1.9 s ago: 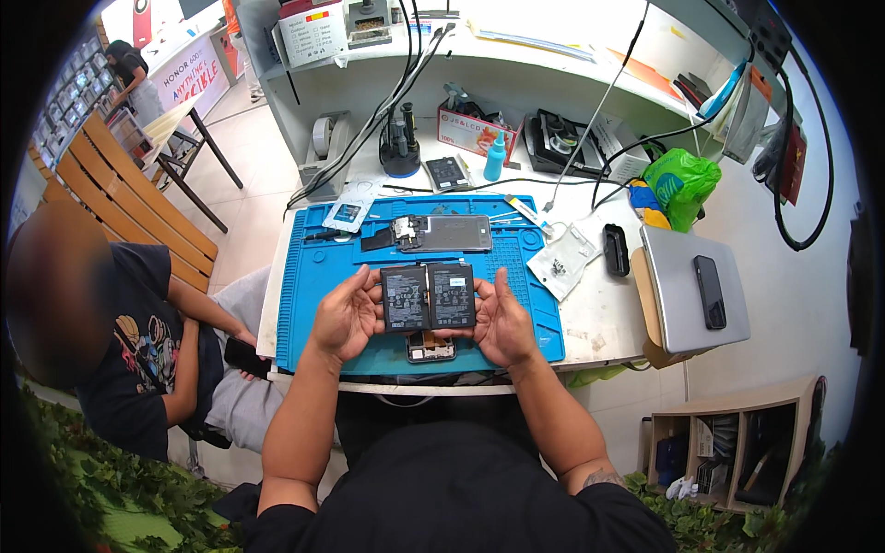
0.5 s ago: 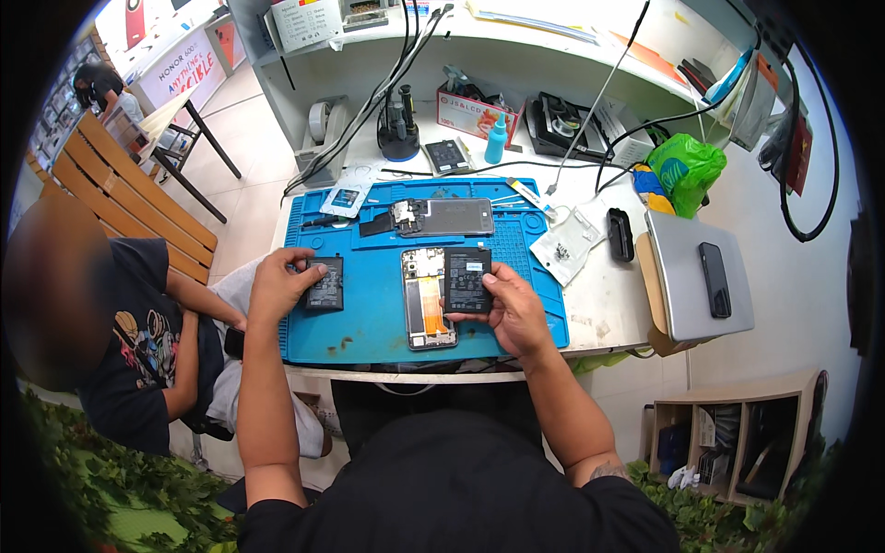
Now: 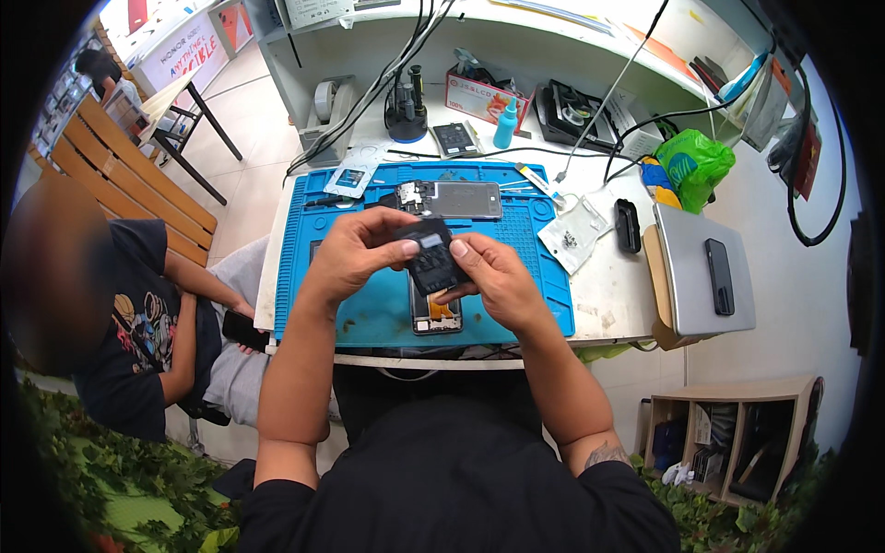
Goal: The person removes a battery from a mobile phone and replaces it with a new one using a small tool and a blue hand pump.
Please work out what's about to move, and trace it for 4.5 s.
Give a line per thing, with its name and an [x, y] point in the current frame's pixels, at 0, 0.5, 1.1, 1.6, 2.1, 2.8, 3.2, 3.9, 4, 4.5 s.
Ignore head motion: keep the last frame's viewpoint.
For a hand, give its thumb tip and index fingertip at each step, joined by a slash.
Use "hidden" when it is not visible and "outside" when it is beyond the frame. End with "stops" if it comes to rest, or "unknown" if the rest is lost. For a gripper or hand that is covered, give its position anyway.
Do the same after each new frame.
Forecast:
black phone battery with white sticker: [431, 254] [371, 292] [375, 307] [365, 301] [360, 323] [360, 325] [355, 304] [433, 276] stops
opened phone body: [434, 288] [435, 282] [447, 276] stops
left hand: [410, 247]/[410, 220] [355, 315]/[369, 258] [348, 326]/[372, 272] [350, 334]/[348, 279] [342, 352]/[336, 301] [341, 355]/[339, 306] [335, 335]/[325, 290] [409, 300]/[408, 254] stops
right hand: [453, 245]/[438, 253] [457, 296]/[469, 298] [475, 265]/[465, 251] [459, 269]/[454, 257] [462, 302]/[463, 260] [463, 305]/[458, 261] [462, 305]/[461, 258] [460, 311]/[460, 255] stops

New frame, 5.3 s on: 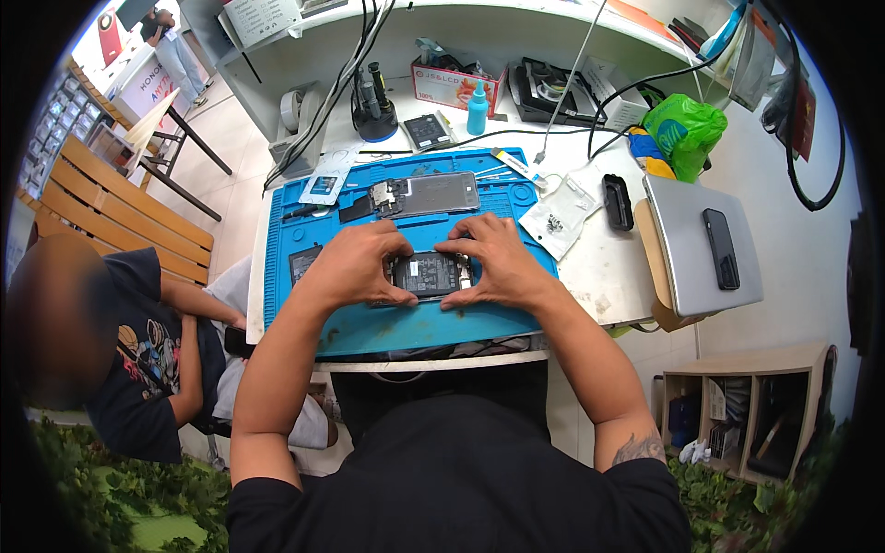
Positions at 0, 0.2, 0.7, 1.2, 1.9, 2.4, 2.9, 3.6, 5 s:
left hand: [409, 301]/[403, 257] [409, 304]/[404, 257] [386, 286]/[396, 258] [405, 320]/[406, 258] [424, 297]/[421, 247] [413, 278]/[416, 246] [411, 259]/[409, 251] [400, 285]/[408, 263] [414, 290]/[409, 278]
right hand: [447, 311]/[441, 250] [447, 311]/[441, 249] [449, 310]/[441, 251] [442, 309]/[438, 250] [444, 298]/[437, 257] [439, 298]/[432, 250] [446, 258]/[443, 250] [457, 286]/[445, 260] [443, 294]/[420, 247]

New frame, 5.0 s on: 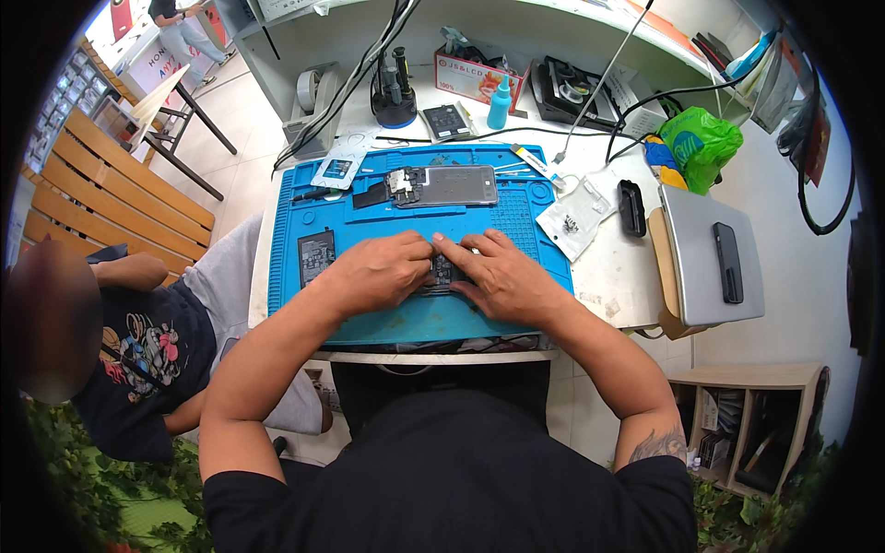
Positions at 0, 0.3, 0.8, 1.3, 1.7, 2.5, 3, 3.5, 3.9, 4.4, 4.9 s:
left hand: [427, 282]/[422, 270] [380, 228]/[385, 217] [371, 251]/[375, 240] [397, 266]/[394, 250] [403, 254]/[404, 247] [381, 257]/[396, 245] [385, 264]/[401, 253] [390, 267]/[397, 257] [394, 271]/[402, 261] [388, 264]/[405, 256] [393, 267]/[391, 260]
right hand: [456, 288]/[437, 239] [453, 285]/[436, 243] [429, 293]/[419, 248] [429, 264]/[427, 240] [436, 257]/[430, 245] [446, 255]/[415, 250] [452, 259]/[415, 256] [453, 252]/[414, 254] stops

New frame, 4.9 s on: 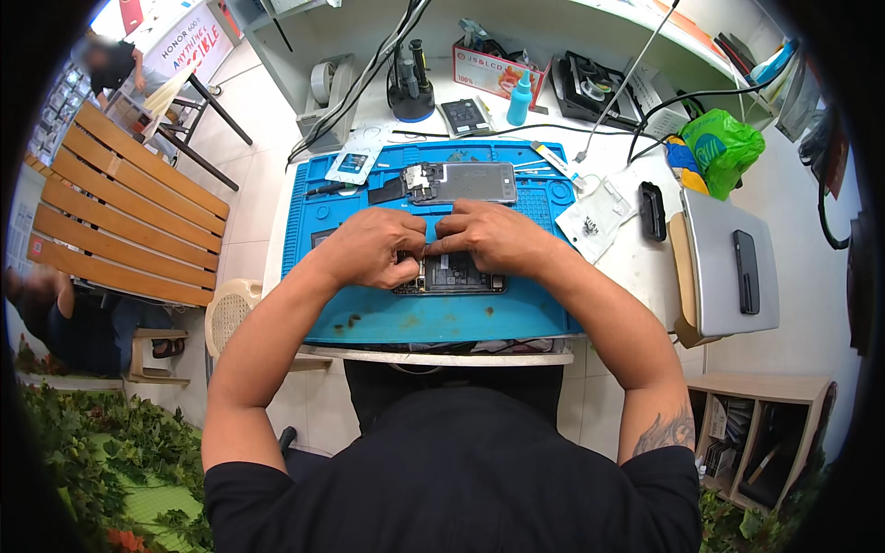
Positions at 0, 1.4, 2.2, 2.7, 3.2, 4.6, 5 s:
black motherboard cover with flap: [407, 185] [407, 185] [407, 185] [407, 185] [415, 182] [409, 180] [426, 199]
left hand: [407, 265]/[406, 258] [406, 260]/[415, 255] [414, 265]/[409, 258] [384, 194]/[390, 176] [413, 206]/[416, 155] [365, 168]/[378, 166] [394, 198]/[397, 197]
right hand: [473, 250]/[430, 252] [470, 260]/[436, 249] [471, 266]/[434, 247] [527, 287]/[518, 255] [525, 285]/[527, 259] [427, 166]/[425, 167] [427, 176]/[428, 177]

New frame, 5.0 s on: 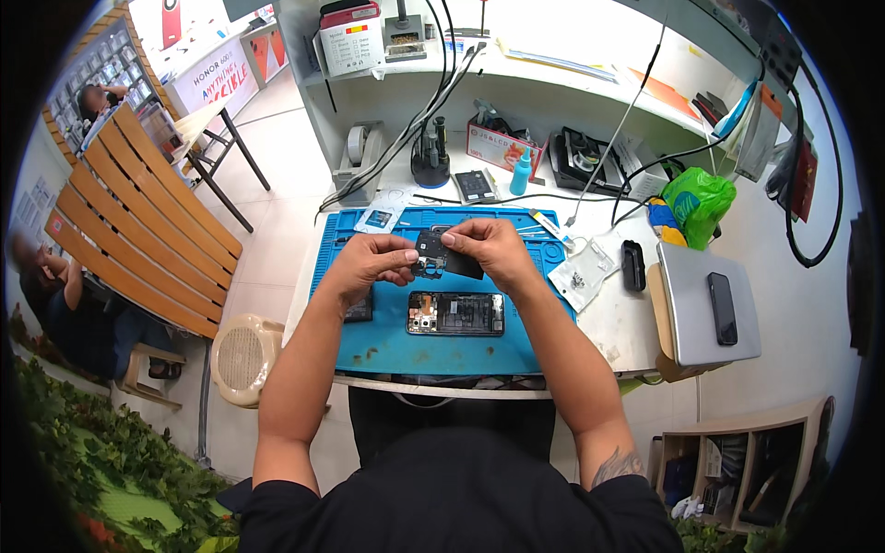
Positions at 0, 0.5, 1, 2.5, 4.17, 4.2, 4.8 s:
black motherboard cover with flap: [442, 254] [440, 281] [435, 306] [433, 314] [427, 312] [425, 312] [436, 314]
left hand: [415, 252]/[416, 253] [414, 275]/[418, 272] [407, 319]/[412, 277] [410, 336]/[416, 300] [409, 336]/[402, 299] [408, 336]/[401, 300] [427, 335]/[420, 299]
right hand: [443, 236]/[444, 238] [440, 309]/[444, 260] [438, 330]/[441, 287] [443, 325]/[438, 298] [433, 348]/[437, 342] [431, 348]/[436, 343] [447, 354]/[438, 333]

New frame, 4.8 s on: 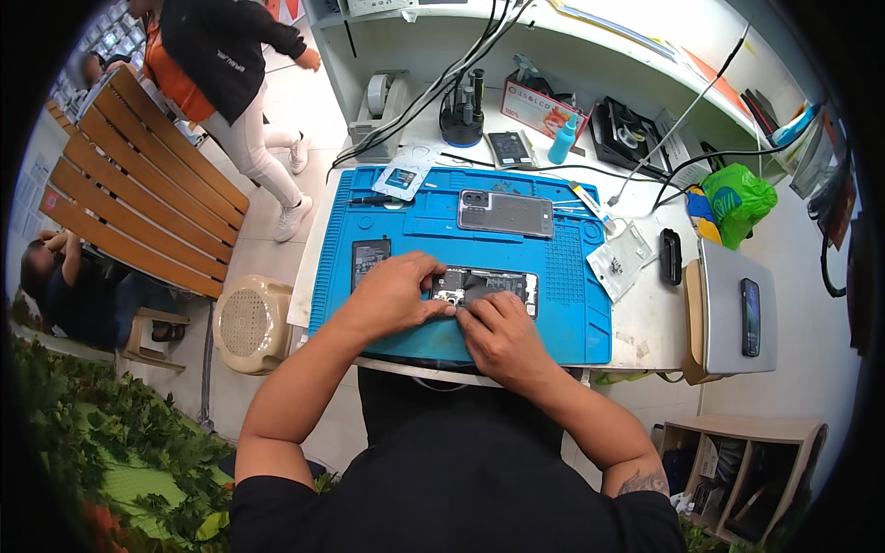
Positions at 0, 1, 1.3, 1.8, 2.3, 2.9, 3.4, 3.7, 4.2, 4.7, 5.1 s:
black motherboard cover with flap: [458, 288] [444, 283] [438, 285] [459, 288] [459, 290] [452, 290] [451, 289] [451, 290] [450, 289] stops
left hand: [446, 310]/[438, 269] [411, 304]/[419, 263] [409, 306]/[415, 266] [429, 290]/[436, 275] [425, 294]/[450, 273] [446, 286]/[449, 273] [423, 303]/[447, 270] [427, 303]/[444, 269] [426, 302]/[446, 268] [425, 305]/[448, 260] [429, 297]/[445, 257]
right hand: [467, 333]/[459, 310] [444, 336]/[444, 314] [445, 339]/[441, 315] [460, 340]/[448, 311] [460, 341]/[447, 314] [460, 342]/[449, 313] [460, 341]/[451, 312] [461, 339]/[449, 312] [463, 334]/[454, 304] [465, 293]/[470, 275] [463, 288]/[468, 273]

